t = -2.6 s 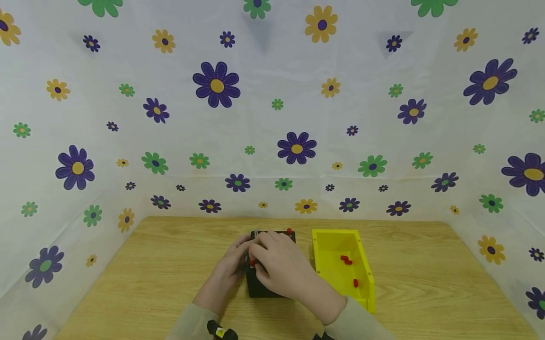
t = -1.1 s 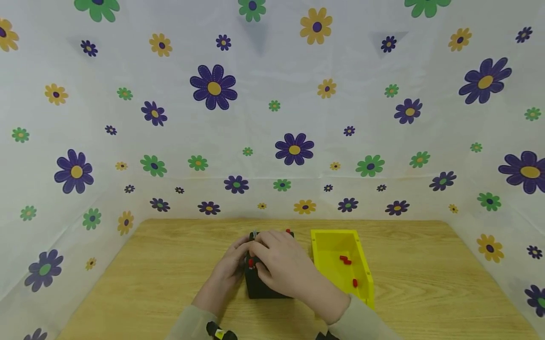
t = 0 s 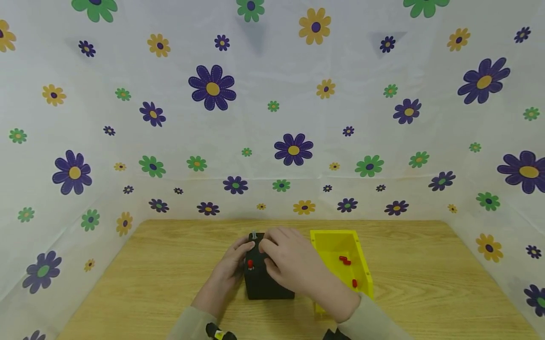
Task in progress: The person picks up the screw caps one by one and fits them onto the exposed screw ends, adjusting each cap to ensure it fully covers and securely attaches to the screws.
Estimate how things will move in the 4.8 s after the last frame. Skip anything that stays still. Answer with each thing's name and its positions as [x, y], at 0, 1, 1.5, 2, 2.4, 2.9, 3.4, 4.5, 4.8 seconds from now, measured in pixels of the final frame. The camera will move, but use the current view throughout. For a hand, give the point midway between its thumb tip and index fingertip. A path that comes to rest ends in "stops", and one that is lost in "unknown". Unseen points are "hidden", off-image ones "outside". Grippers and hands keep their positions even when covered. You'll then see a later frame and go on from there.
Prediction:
right hand: [256, 251] [263, 251] [266, 250] [270, 248] [273, 248] [274, 247] [278, 247] [288, 247] [290, 247]

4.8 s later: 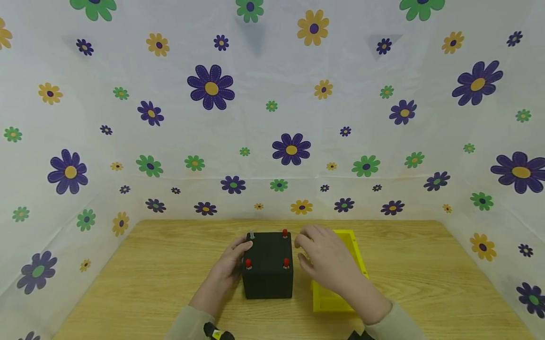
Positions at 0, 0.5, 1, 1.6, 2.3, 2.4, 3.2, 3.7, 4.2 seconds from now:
right hand: [288, 247] [296, 246] [302, 247] [308, 245] [314, 246] [315, 246] [322, 250] [326, 255] [329, 259]

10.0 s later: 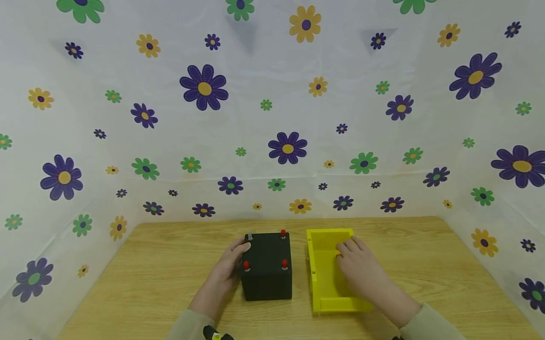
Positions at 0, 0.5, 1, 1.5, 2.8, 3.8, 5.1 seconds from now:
right hand: [331, 257] [329, 255] [324, 250] [320, 248] [312, 243] [304, 239] [291, 235]

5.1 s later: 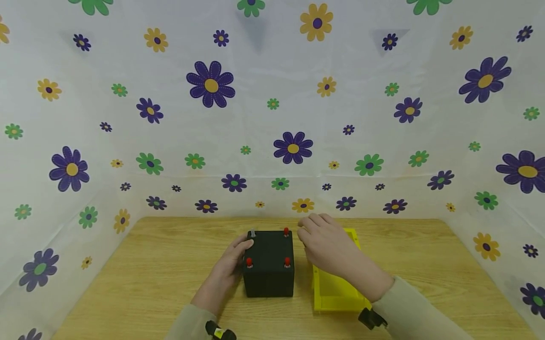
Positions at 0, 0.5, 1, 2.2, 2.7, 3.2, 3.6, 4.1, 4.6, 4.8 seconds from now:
right hand: [294, 235] [290, 234] [287, 233] [280, 230] [278, 231] [275, 229] [270, 227] [265, 227] [259, 228] [258, 228]

